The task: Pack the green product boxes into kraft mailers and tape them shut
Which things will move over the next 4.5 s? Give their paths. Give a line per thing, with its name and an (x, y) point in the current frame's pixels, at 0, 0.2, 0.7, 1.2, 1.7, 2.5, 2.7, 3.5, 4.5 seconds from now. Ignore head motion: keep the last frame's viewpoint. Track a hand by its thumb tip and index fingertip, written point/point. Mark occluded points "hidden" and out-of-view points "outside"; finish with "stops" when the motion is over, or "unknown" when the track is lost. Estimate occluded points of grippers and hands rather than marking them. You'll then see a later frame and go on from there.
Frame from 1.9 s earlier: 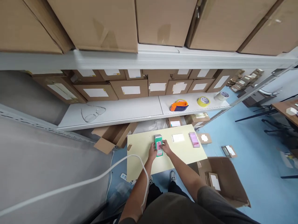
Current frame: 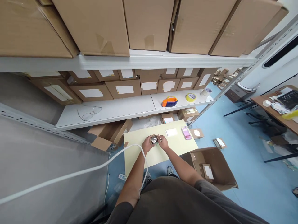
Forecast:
white tumbler with metal lid: (154, 140) (153, 140) (157, 136) (164, 129) (158, 126) (160, 118) (160, 118) (160, 128) (156, 132)
left hand: (155, 145)/(152, 136) (154, 145)/(152, 136) (155, 144)/(153, 136) (159, 136)/(151, 125) (162, 121)/(155, 116) (164, 116)/(157, 109) (164, 116)/(157, 108) (158, 115)/(157, 113) (157, 129)/(151, 124)
right hand: (157, 141)/(156, 137) (154, 144)/(154, 138) (157, 137)/(158, 131) (162, 124)/(166, 119) (161, 134)/(158, 115) (160, 131)/(164, 111) (160, 131)/(164, 111) (161, 138)/(160, 119) (158, 140)/(158, 138)

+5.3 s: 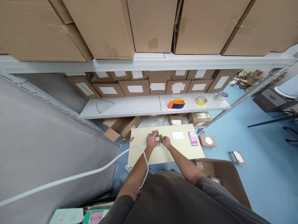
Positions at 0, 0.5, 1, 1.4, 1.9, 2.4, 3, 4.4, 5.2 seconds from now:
green product box: (158, 141) (157, 140) (157, 141) (157, 141) (156, 140) (137, 132) (140, 133) stops
orange and blue tape dispenser: (176, 104) (176, 104) (176, 104) (176, 104) (176, 104) (176, 104) (176, 104) (178, 128) (176, 146)
left hand: (160, 140)/(157, 136) (156, 138)/(153, 135) (156, 142)/(155, 138) (156, 143)/(157, 140) (157, 140)/(153, 134) (137, 131)/(134, 127) (153, 125)/(153, 119) (161, 130)/(161, 125) (160, 141)/(161, 137)
right hand: (162, 138)/(163, 141) (161, 139)/(161, 140) (160, 142)/(160, 139) (161, 142)/(159, 139) (158, 140)/(158, 138) (137, 132)/(137, 130) (167, 130)/(165, 125) (178, 133)/(178, 129) (178, 146)/(177, 143)

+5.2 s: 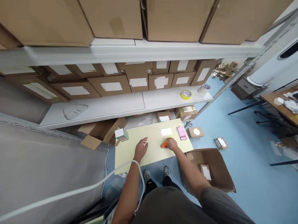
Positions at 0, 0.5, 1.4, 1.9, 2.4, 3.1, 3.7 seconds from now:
left hand: (146, 143)/(148, 138) (120, 172)/(118, 164) unknown
right hand: (167, 143)/(166, 141) (131, 151)/(128, 146) outside unknown

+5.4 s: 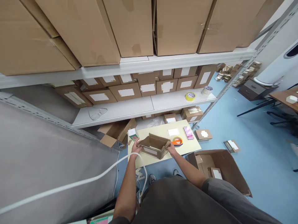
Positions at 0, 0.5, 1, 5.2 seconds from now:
orange and blue tape dispenser: (176, 142) (176, 142) (176, 142) (160, 145)
left hand: (144, 146)/(141, 138) (148, 153)/(147, 147) (146, 148)/(146, 147) (148, 143)/(143, 141)
right hand: (166, 148)/(165, 141) (163, 141)/(163, 138) (162, 141)/(164, 141) (159, 150)/(159, 146)

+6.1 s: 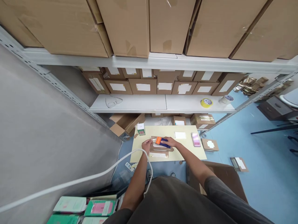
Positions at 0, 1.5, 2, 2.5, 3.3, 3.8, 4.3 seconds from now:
orange and blue tape dispenser: (162, 142) (157, 142) (160, 142) (187, 143) (184, 143) (187, 149) (187, 149)
kraft mailer box with white labels: (159, 149) (158, 147) (159, 147) (161, 145) (162, 144) (162, 144) (162, 141)
left hand: (153, 139)/(152, 140) (152, 149)/(154, 139) (154, 145)/(152, 139) (154, 148)/(155, 137) (154, 148)/(153, 136) (157, 140)/(153, 136) (155, 135)/(153, 136)
right hand: (160, 142)/(163, 142) (154, 143)/(159, 143) (157, 144)/(163, 142) (184, 145)/(189, 144) (182, 144)/(185, 146) (170, 141)/(170, 143) (171, 137)/(171, 140)

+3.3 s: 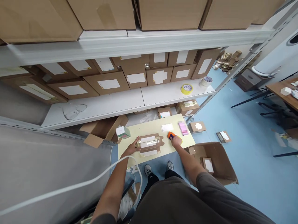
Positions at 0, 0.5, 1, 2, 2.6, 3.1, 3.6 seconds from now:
orange and blue tape dispenser: (172, 136) (176, 142) stops
left hand: (141, 151)/(139, 137) (143, 142)/(138, 138) (139, 137)/(137, 138) (143, 153)/(138, 145) (142, 140)/(143, 141) (144, 148)/(144, 144) (146, 151)/(147, 149)
right hand: (171, 138)/(174, 138) (157, 138)/(159, 140) (157, 135)/(158, 137) (164, 149)/(161, 140) (160, 141)/(157, 137) (157, 137)/(156, 129) unknown

